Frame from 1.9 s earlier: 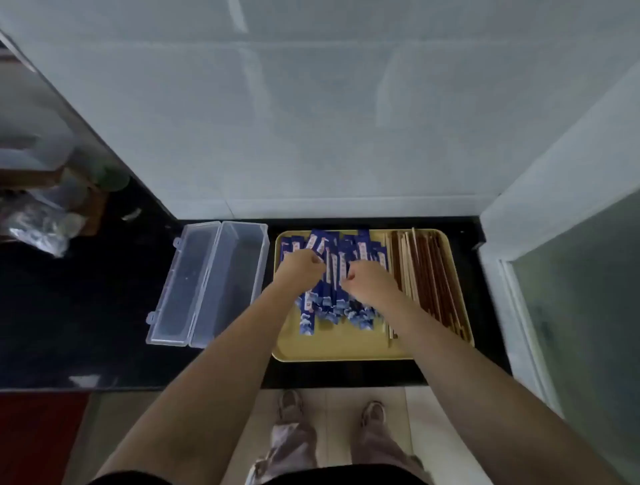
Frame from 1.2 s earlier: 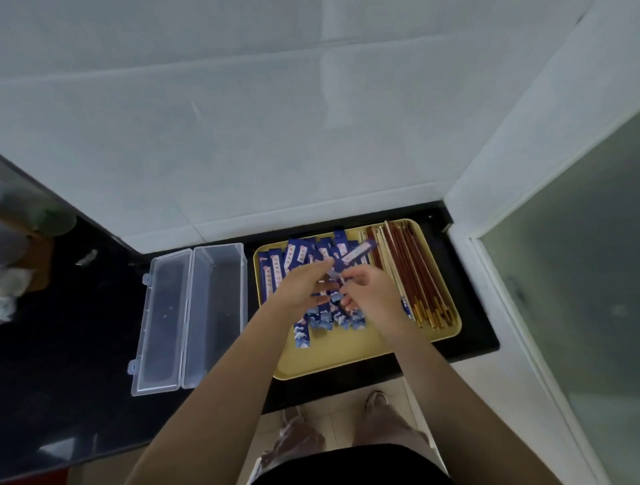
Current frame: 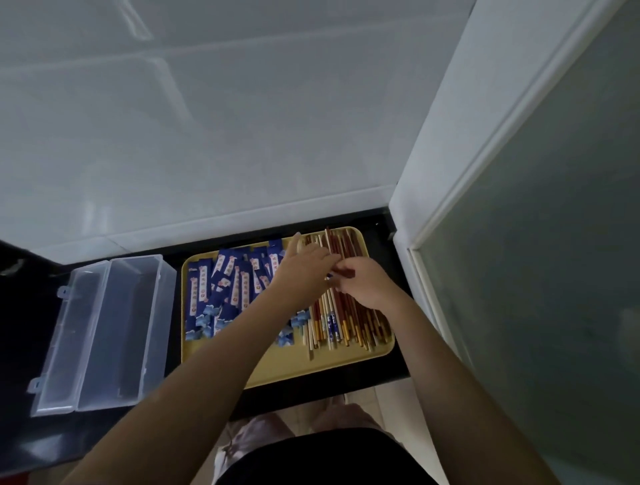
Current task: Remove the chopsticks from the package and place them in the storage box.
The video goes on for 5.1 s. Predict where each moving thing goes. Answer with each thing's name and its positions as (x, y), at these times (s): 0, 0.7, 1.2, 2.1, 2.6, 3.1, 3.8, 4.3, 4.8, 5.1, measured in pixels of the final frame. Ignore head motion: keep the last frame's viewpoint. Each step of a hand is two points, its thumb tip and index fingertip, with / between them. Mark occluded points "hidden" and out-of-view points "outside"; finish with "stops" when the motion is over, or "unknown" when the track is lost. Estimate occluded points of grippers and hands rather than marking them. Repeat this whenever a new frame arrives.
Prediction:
blue paper chopstick sleeve: (329, 276) (292, 305) (280, 284) (302, 269) (270, 278) (265, 289) (297, 272) (288, 318) stops
brown chopstick with gold end: hidden hidden (325, 251) (306, 244) (340, 212) (336, 230) (324, 240) (302, 252) (301, 253) (297, 254)
left hand: (337, 275)/(340, 252) (291, 271)/(310, 285) (268, 252)/(290, 267) (319, 274)/(310, 262) (287, 281)/(275, 289) (281, 291)/(271, 299) (311, 275)/(305, 285) (300, 283)/(304, 287) stops
right hand: (331, 275)/(326, 271) (340, 297)/(347, 291) (333, 263)/(325, 256) (309, 265)/(310, 282) (326, 226)/(319, 223) (345, 209)/(331, 226) (306, 252)/(298, 253) (342, 289)/(352, 284) (343, 290)/(349, 289) (341, 290)/(345, 291)

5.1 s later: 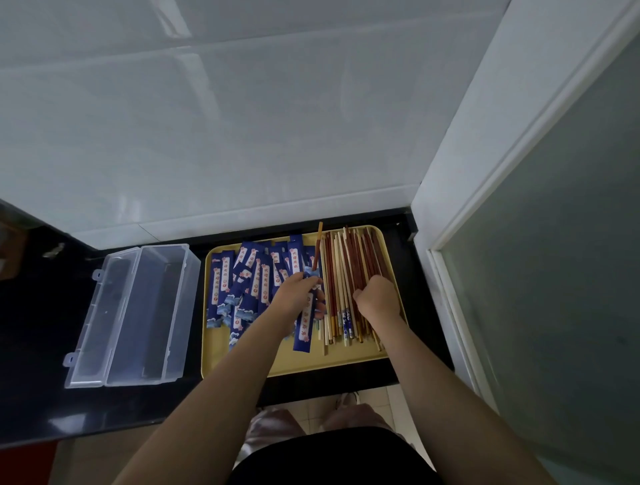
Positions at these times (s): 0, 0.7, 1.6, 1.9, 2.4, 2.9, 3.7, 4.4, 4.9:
blue paper chopstick sleeve: (305, 313) (292, 268) (255, 265) (222, 266) (166, 339) (170, 338) (178, 336) stops
blue paper chopstick sleeve: hidden hidden hidden hidden hidden (266, 280) (258, 259) (327, 255) (317, 282)
brown chopstick with gold end: (317, 250) (305, 238) (279, 232) (244, 234) (173, 270) (182, 276) (182, 276) hidden hidden
brown chopstick with gold end: (366, 280) (365, 208) (286, 228) (243, 234) (173, 270) (183, 276) (183, 276) hidden hidden
left hand: (316, 279)/(321, 283) (303, 269)/(295, 278) (259, 269)/(247, 280) (224, 265)/(213, 278) (149, 296)/(150, 304) (204, 278)/(211, 280) (270, 261)/(268, 272) (315, 254)/(304, 237) (331, 279)/(325, 290)
right hand: (359, 287)/(363, 289) (338, 219)/(329, 226) (265, 232)/(288, 212) (243, 216)/(242, 196) (241, 267)/(240, 269) (249, 292)/(276, 278) (272, 283)/(275, 288) (356, 244)/(354, 242) (373, 288)/(385, 287)

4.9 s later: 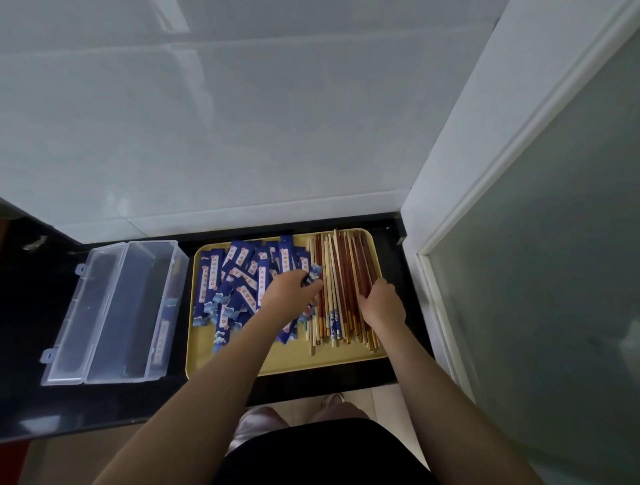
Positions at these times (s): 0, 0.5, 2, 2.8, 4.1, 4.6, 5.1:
blue paper chopstick sleeve: (306, 283) (305, 286) (296, 302) (292, 314) (288, 297) (295, 293) (278, 284)
brown chopstick with gold end: hidden (365, 276) (338, 242) (323, 252) (326, 256) (334, 254) (308, 246)
brown chopstick with gold end: hidden hidden hidden hidden (364, 221) (359, 226) (310, 240)
left hand: (320, 280)/(313, 291) (320, 282)/(312, 290) (315, 264)/(322, 273) (306, 276)/(313, 286) (293, 274)/(307, 284) (303, 269)/(317, 277) (277, 265)/(287, 273)
right hand: (361, 291)/(373, 290) (359, 293)/(367, 292) (318, 258)/(316, 272) (347, 298)/(359, 283) (377, 201)/(361, 215) (357, 219)/(396, 185) (323, 222)/(322, 206)

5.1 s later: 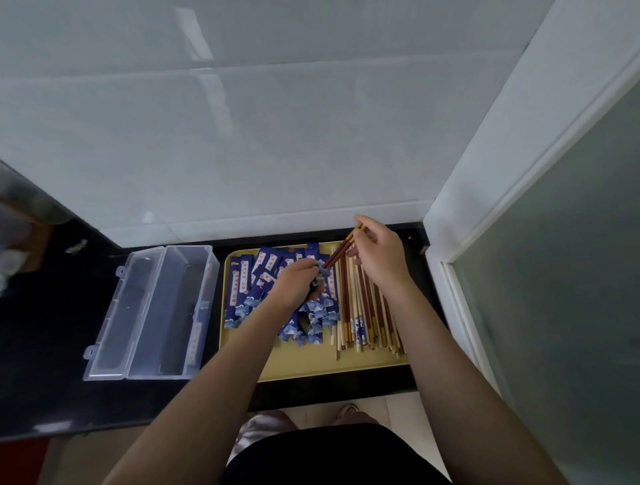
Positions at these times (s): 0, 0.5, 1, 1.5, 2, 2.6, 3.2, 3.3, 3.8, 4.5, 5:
blue paper chopstick sleeve: (312, 287) (184, 279) (184, 308) (184, 337) stops
blue paper chopstick sleeve: hidden (276, 301) (274, 303) (278, 311) (320, 289) (330, 298) (328, 314) (327, 314) (324, 312) (322, 306) (335, 287)
brown chopstick with gold end: (340, 252) (197, 254) (195, 281) stops
brown chopstick with gold end: (342, 246) (200, 255) (198, 281) stops
pale chopstick with blue patterned end: hidden hidden hidden hidden hidden hidden hidden hidden (362, 283) (366, 274) (387, 228)
left hand: (314, 268)/(323, 276) (174, 282)/(184, 284) (211, 271)/(220, 278) (262, 295)/(268, 300) (322, 294)/(325, 263) (344, 298)/(337, 301) (342, 297)/(332, 306) (341, 301)/(334, 307) (337, 300)/(331, 303) (339, 298)/(331, 298) (341, 296)/(334, 302)
right hand: (360, 228)/(357, 213) (307, 270)/(304, 273) (287, 297)/(297, 300) (289, 303)/(298, 308) (313, 281)/(311, 280) (367, 279)/(365, 283) (357, 303)/(363, 295) (359, 301)/(363, 297) (360, 298)/(365, 291) (357, 291)/(357, 273) (386, 222)/(376, 229)

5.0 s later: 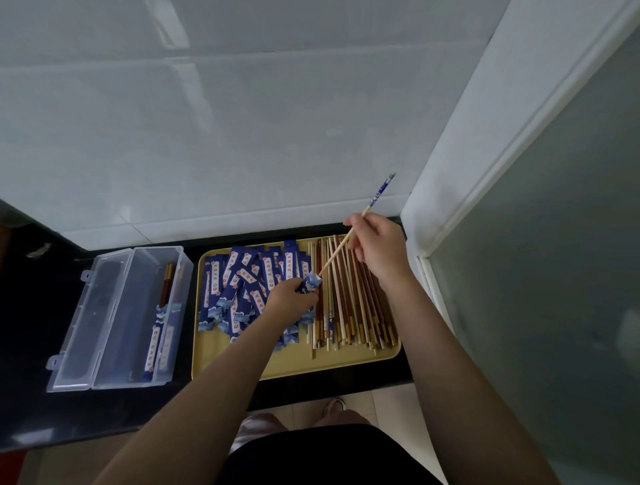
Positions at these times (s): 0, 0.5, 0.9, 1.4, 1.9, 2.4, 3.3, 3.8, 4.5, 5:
blue paper chopstick sleeve: (307, 286) (308, 285) (302, 294) (296, 340) (301, 334) (290, 315) (298, 302) (286, 281) (164, 326) (163, 333)
pale chopstick with blue patterned end: (356, 225) (344, 237) (325, 265) (300, 283) (311, 275) (309, 250) (333, 258) (308, 251) (178, 280) (177, 284)
pale chopstick with blue patterned end: hidden hidden hidden (332, 289) (344, 288) (347, 228) (341, 238) (308, 247) (180, 280) (179, 284)
left hand: (315, 295)/(308, 301) (317, 292)/(321, 288) (314, 294)/(312, 298) (311, 311)/(310, 323) (313, 301)/(316, 303) (295, 272)/(309, 285) (307, 271)/(315, 285) (291, 254)/(297, 271) (161, 293)/(159, 298) (198, 268)/(204, 277)
right hand: (355, 219)/(345, 226) (337, 238)/(328, 247) (332, 248)/(336, 226) (328, 312)/(334, 314) (337, 298)/(337, 290) (352, 203)/(343, 208) (353, 211)/(354, 203) (322, 219)/(318, 212) (247, 294)/(266, 283) (260, 291)/(267, 292)

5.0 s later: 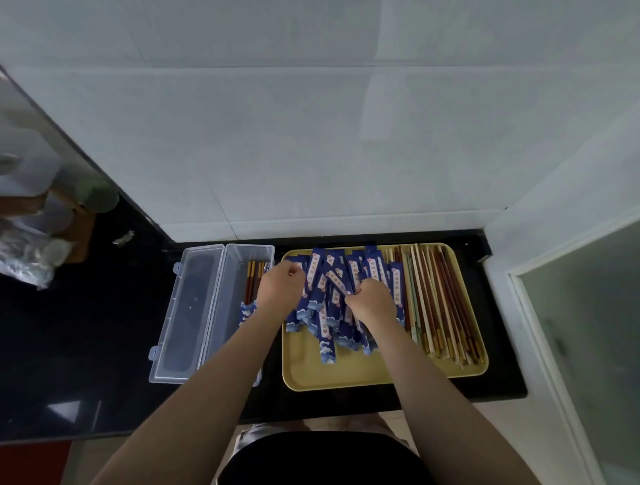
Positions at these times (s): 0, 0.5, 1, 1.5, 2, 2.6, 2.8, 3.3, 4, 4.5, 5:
blue paper chopstick sleeve: (341, 287) (397, 298) (448, 289) (430, 299) (424, 297) (401, 319) (396, 324) (397, 337) (415, 333) (396, 339) (393, 340)
brown chopstick with gold end: hidden hidden hidden hidden (459, 299) (462, 287) (469, 286) (491, 259) (457, 276) (423, 283) (414, 278)
left hand: (296, 272)/(300, 280) (398, 292)/(397, 297) (450, 292)/(442, 269) (432, 303)/(422, 307) (426, 303)/(418, 304) (427, 302)/(414, 310) (421, 289)/(416, 299) (416, 300)/(421, 320) (438, 292)/(443, 309) (411, 300)/(420, 309) (402, 304)/(413, 310)
right hand: (349, 297)/(357, 299) (401, 275)/(397, 279) (468, 288)/(464, 292) (465, 313)/(469, 313) (456, 312)/(458, 312) (455, 302)/(451, 279) (465, 282)/(452, 278) (503, 243)/(487, 254) (440, 280)/(479, 239) (440, 312)/(443, 306) (436, 312)/(443, 307)

